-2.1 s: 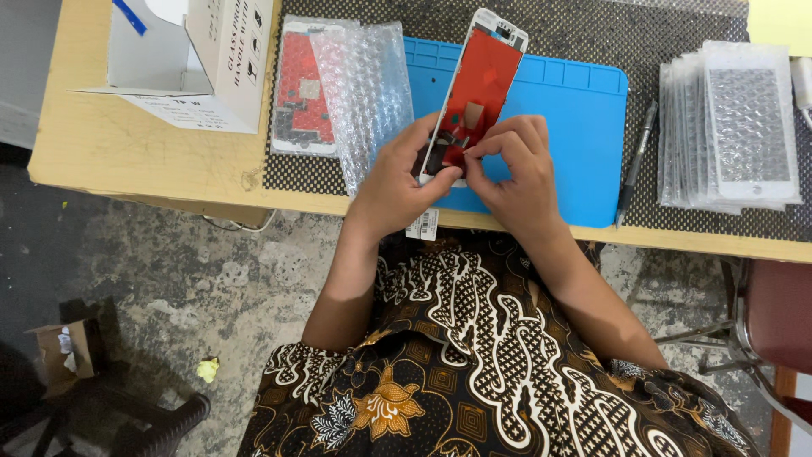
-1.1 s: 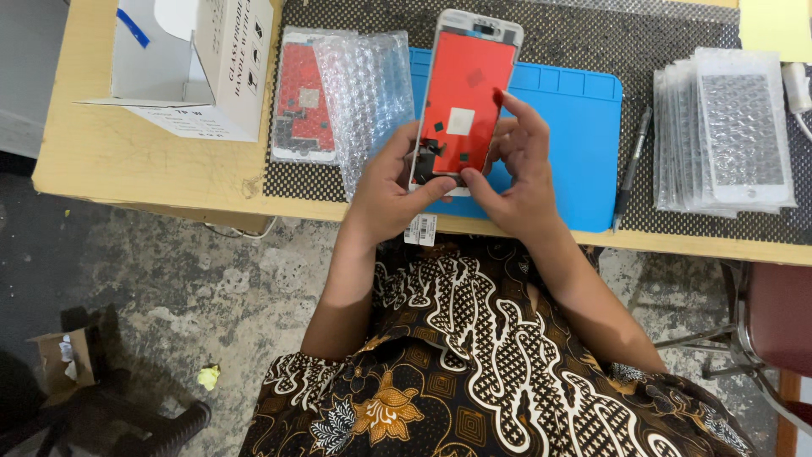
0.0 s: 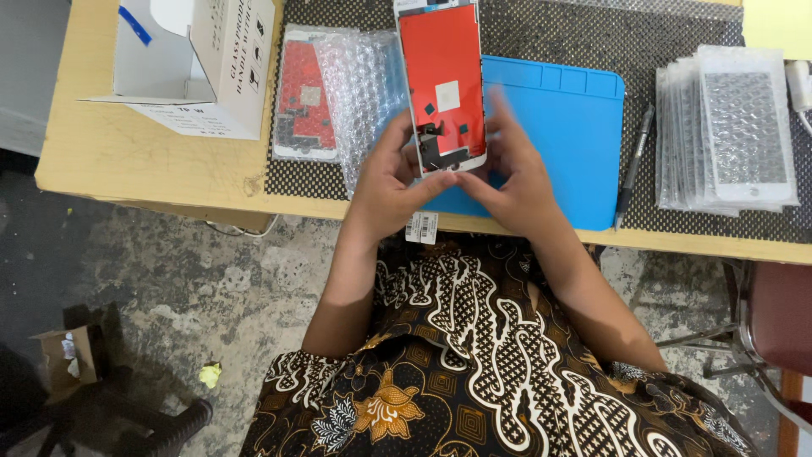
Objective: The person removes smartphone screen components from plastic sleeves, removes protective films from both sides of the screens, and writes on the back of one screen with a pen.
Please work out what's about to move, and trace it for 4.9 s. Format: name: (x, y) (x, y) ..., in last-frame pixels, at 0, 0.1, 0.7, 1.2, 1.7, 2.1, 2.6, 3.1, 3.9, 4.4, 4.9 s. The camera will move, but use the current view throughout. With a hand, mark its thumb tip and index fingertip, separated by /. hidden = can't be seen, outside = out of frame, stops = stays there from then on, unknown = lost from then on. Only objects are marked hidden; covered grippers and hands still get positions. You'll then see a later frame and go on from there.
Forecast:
white smartphone screen assembly: (444, 81) (447, 82) (461, 90) (466, 98) (472, 102) (473, 111) (469, 124) (474, 127) (468, 158) (464, 182) (460, 170)
red protective film: (444, 81) (448, 84) (461, 92) (466, 99) (472, 104) (473, 114) (469, 127) (474, 130) (468, 161) (463, 183) (460, 173)
left hand: (453, 173)/(438, 109) (457, 177)/(437, 108) (452, 174)/(440, 110) (424, 154)/(439, 106) (427, 155)/(444, 115) (430, 155)/(450, 126) (439, 162)/(455, 143) (434, 163)/(452, 152) (432, 157)/(428, 193) (434, 154)/(433, 193) (425, 145)/(436, 108)
right hand: (453, 171)/(491, 91) (451, 179)/(475, 104) (457, 181)/(480, 129) (483, 173)/(480, 141) (497, 161)/(483, 149) (498, 154)/(484, 144) (502, 154)/(489, 144) (510, 152)/(495, 154) (508, 154)/(494, 147) (506, 159)/(494, 172) (506, 153)/(522, 94)

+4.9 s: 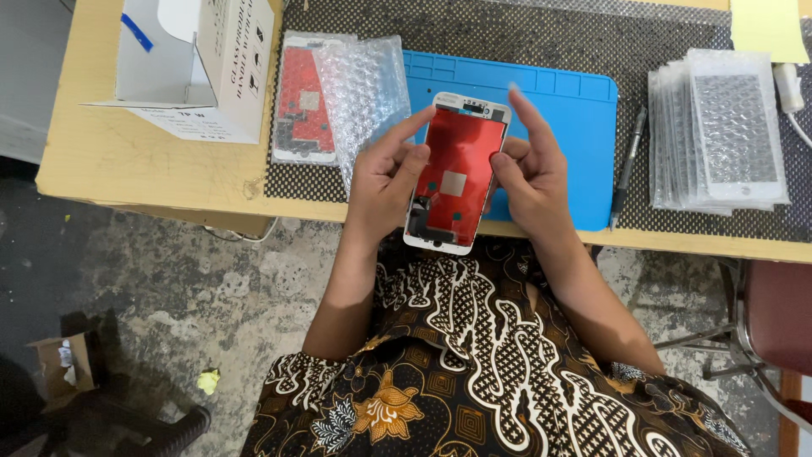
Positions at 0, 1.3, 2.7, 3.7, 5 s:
white smartphone screen assembly: (457, 173) (473, 153) (473, 113) (459, 92) (471, 109)
clear protective film: hidden hidden (473, 113) (459, 92) (470, 181)
red protective film: (457, 175) (473, 154) hidden hidden hidden
left hand: (422, 148)/(433, 111) (435, 168)/(429, 105) (404, 139)/(409, 136) (416, 143)/(421, 124) (415, 147)/(415, 119)
right hand: (502, 155)/(517, 98) (514, 140)/(542, 82) (545, 125)/(548, 94) (537, 87)/(558, 46) (544, 174)/(564, 212)

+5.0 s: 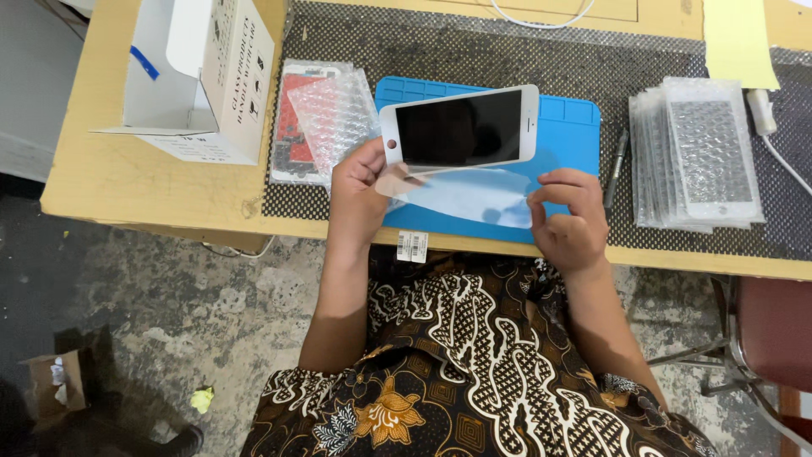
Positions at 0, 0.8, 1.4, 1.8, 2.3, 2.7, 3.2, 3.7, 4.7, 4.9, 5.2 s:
white smartphone screen assembly: (459, 128) (474, 141) (475, 150) (474, 149) (473, 150) (476, 151) (478, 152) (477, 153) (474, 152) (472, 156) (470, 169)
clear protective film: (459, 196) (470, 198) (468, 204) (467, 201) (469, 200) (469, 204) (470, 206) (475, 203) (474, 155) (472, 156) (470, 169)
right hand: (530, 189)/(550, 225) (539, 189)/(560, 221) (537, 196)/(554, 226) (536, 193)/(554, 223) (538, 192)/(555, 218) (540, 194)/(557, 219) (540, 194)/(559, 221) (540, 191)/(558, 218) (556, 178)/(572, 176) (553, 177)/(554, 170) (539, 193)/(533, 196)

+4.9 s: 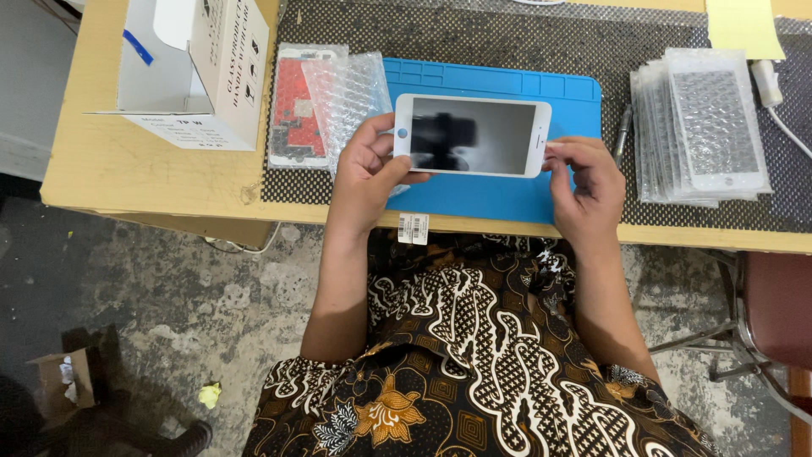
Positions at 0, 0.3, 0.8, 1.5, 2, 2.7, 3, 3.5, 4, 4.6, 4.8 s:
white smartphone screen assembly: (472, 136) (470, 150) (465, 155) (482, 174) (491, 177) (494, 184) (491, 186) (488, 186) stops
clear protective film: (472, 136) (470, 150) (465, 155) (484, 174) (491, 172) (495, 167) (492, 167) (491, 166) (491, 165) (499, 171) (502, 175)
left hand: (408, 160)/(408, 119) (403, 161)/(409, 122) (397, 158)/(406, 122) (412, 154)/(426, 147) (420, 148)/(431, 155) (428, 159)/(438, 163) stops
right hand: (555, 155)/(555, 148) (541, 172)/(534, 175) (529, 190)/(528, 194) (552, 176)/(546, 177) (570, 162)/(564, 166) (588, 155)/(580, 161) (586, 154)/(578, 161) (582, 153)/(574, 158) (581, 153)/(574, 159) (594, 164)/(586, 166) (592, 172)/(585, 175)

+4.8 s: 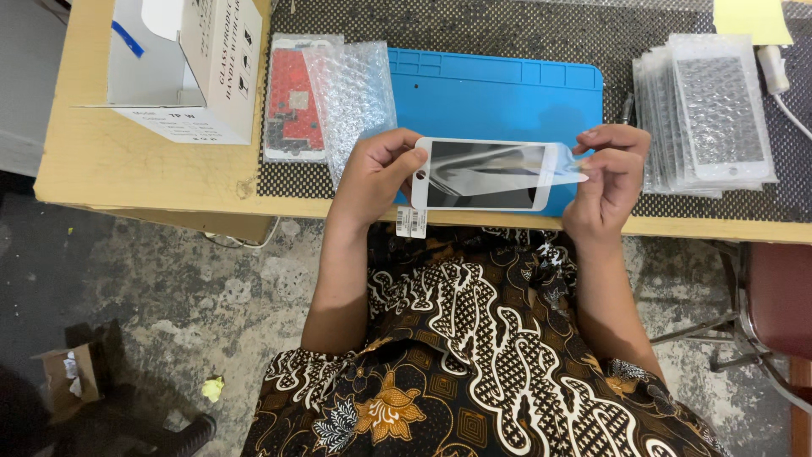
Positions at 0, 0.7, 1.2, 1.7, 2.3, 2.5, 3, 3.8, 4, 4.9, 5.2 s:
white smartphone screen assembly: (485, 174) (479, 162) (478, 147) (478, 126) (490, 104) (495, 113) (473, 108) (486, 103) (488, 101) (448, 84) (405, 94)
clear protective film: (501, 166) (489, 161) (478, 147) (478, 126) (490, 104) (495, 113) (473, 108) (486, 103) (488, 101) hidden hidden
left hand: (425, 151)/(433, 155) (415, 144)/(425, 145) (415, 141)/(425, 138) (417, 141)/(425, 130) (444, 153)/(440, 142) (445, 158)/(438, 146) (431, 157)/(418, 150) (440, 164)/(425, 141) (445, 163)/(431, 140) (439, 177)/(442, 96) (411, 163)/(401, 94)
right hand: (593, 163)/(586, 166) (580, 166)/(574, 169) (593, 158)/(585, 162) (550, 174)/(549, 165) (454, 218)/(447, 135) (461, 208)/(450, 132) (522, 149)/(526, 78) (491, 164)/(480, 126) (486, 166)/(481, 125) (442, 170)/(464, 96) (436, 181)/(445, 111)

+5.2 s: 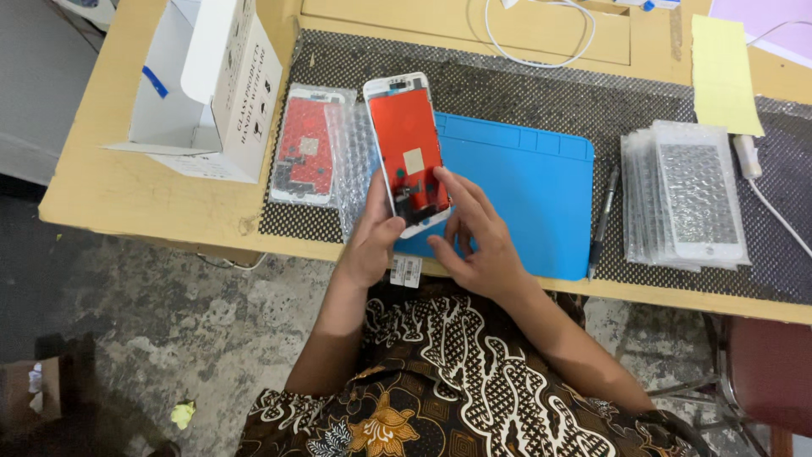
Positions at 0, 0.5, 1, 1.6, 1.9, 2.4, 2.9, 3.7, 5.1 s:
white smartphone screen assembly: (409, 152) (432, 169) (446, 179) (453, 192) (451, 191) (448, 183) (437, 163) (413, 158) (441, 172)
red protective film: (410, 152) (433, 171) (446, 182) (453, 193) (451, 193) (447, 185) (431, 193) (419, 198) (434, 219)
small white barcode sticker: (412, 272) (412, 272) (412, 272) (412, 272) (412, 272) (412, 272) (412, 272) (412, 272) (484, 252)
left hand: (408, 216)/(405, 151) (419, 222)/(422, 170) (418, 224)/(429, 180) (425, 232)/(442, 196) (428, 228)/(444, 195) (423, 223)/(438, 189) (427, 216)/(395, 149) (414, 218)/(412, 178) (425, 224)/(429, 203)
right hand: (431, 233)/(443, 173) (469, 225)/(458, 204) (483, 201)/(486, 179) (472, 150)/(466, 145) (468, 147)/(469, 142) (453, 139)/(457, 140) (409, 197)/(424, 198) (439, 324)/(418, 287) (505, 274)/(490, 258)

